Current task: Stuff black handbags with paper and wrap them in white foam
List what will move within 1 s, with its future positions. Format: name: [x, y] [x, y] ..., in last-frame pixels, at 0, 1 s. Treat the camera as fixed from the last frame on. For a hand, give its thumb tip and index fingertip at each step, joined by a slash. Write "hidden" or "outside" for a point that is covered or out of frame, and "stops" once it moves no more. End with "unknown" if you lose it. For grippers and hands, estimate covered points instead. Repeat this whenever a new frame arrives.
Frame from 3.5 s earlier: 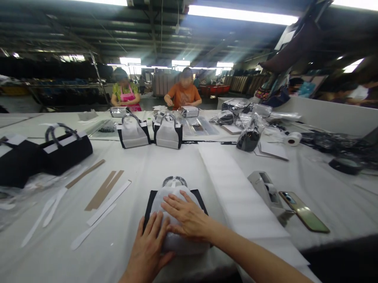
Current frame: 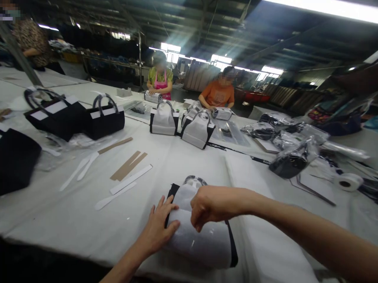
black handbag: [201, 226] [193, 216]
white foam sheet: [200, 230] [196, 218]
piece of clear tape: [195, 237] [180, 210]
left hand: [175, 220]/[179, 208] [179, 228]/[182, 219]
right hand: [198, 229]/[198, 234] [177, 205]/[174, 193]

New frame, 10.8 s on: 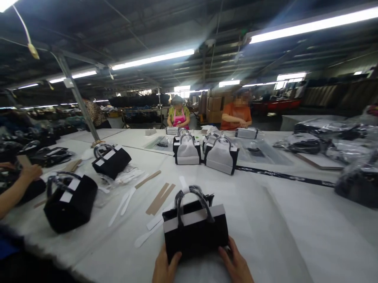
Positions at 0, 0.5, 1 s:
black handbag: [196, 232] [236, 248] [248, 256]
left hand: [177, 249]/[174, 234] [209, 253]/[210, 240] [221, 249]/[221, 246]

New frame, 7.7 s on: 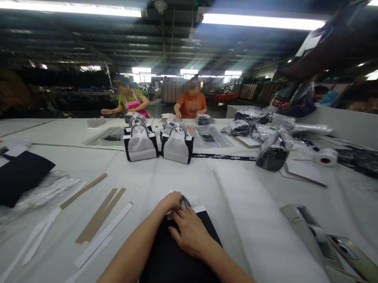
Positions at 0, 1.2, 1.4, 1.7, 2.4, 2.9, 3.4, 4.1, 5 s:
black handbag: [180, 248] [180, 249] [183, 252] [181, 245] [181, 264] [180, 271] [181, 277] [180, 271] [181, 280]
white foam sheet: [180, 189] [176, 211] [175, 215] [176, 221] [169, 239] [172, 236] [169, 241] outside outside
left hand: [184, 207]/[181, 204] [170, 224]/[177, 220] [175, 228]/[180, 229] [180, 242]/[180, 247] outside/[181, 245] outside/[182, 255] outside/[184, 255] outside/[186, 255] outside/[187, 259]
right hand: [171, 224]/[172, 218] [187, 223]/[185, 223] [193, 225]/[183, 214] [189, 241]/[186, 242] [186, 248]/[179, 242] outside [196, 252]/[186, 243] [199, 282]/[189, 267] outside

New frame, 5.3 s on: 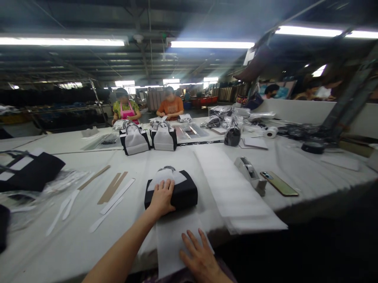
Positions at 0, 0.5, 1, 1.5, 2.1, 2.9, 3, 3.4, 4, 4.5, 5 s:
white foam sheet: [177, 240] [177, 232] [175, 236] [166, 230] [168, 194] [169, 187] [169, 187] [170, 187] [172, 185] stops
left hand: [172, 208]/[175, 180] [171, 211]/[185, 186] [170, 205]/[183, 184] [179, 200]/[177, 180] unknown
right hand: [185, 258]/[180, 250] [182, 235]/[179, 231] [180, 255]/[179, 259] [179, 221]/[177, 224] [168, 185]/[171, 184] [171, 182]/[176, 183] [171, 182]/[176, 183] [172, 182]/[177, 182] [173, 180]/[177, 181] [179, 173]/[180, 178] [185, 183]/[187, 179]

